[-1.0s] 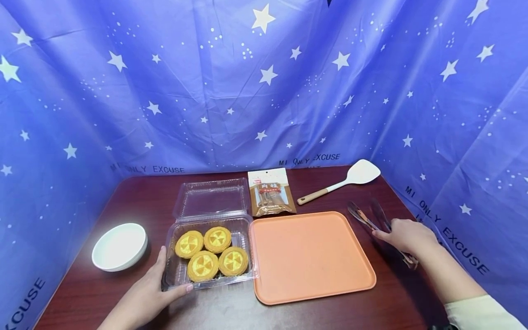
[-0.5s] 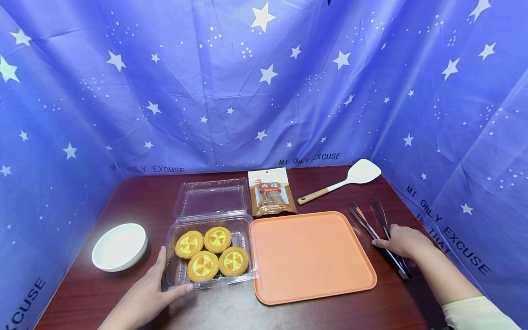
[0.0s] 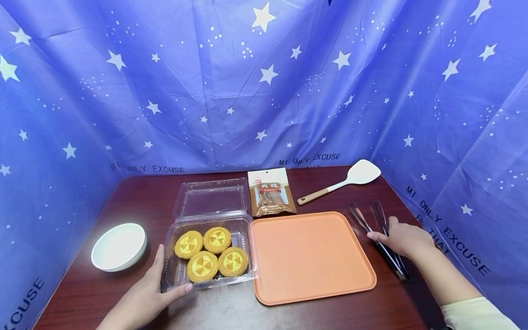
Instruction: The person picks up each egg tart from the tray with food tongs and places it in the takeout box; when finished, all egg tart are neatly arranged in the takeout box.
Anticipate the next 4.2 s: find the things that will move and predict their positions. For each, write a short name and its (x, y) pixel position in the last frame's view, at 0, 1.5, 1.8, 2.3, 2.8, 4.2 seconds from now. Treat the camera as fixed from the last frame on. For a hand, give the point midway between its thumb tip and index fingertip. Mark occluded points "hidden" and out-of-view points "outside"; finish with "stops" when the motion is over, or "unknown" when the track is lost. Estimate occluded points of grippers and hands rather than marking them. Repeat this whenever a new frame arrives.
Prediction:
left hand: (175, 265) (174, 225) (173, 223) (165, 214) (168, 218) (166, 280)
right hand: (385, 226) (253, 216) (253, 215) (252, 216) (254, 210) (254, 258)

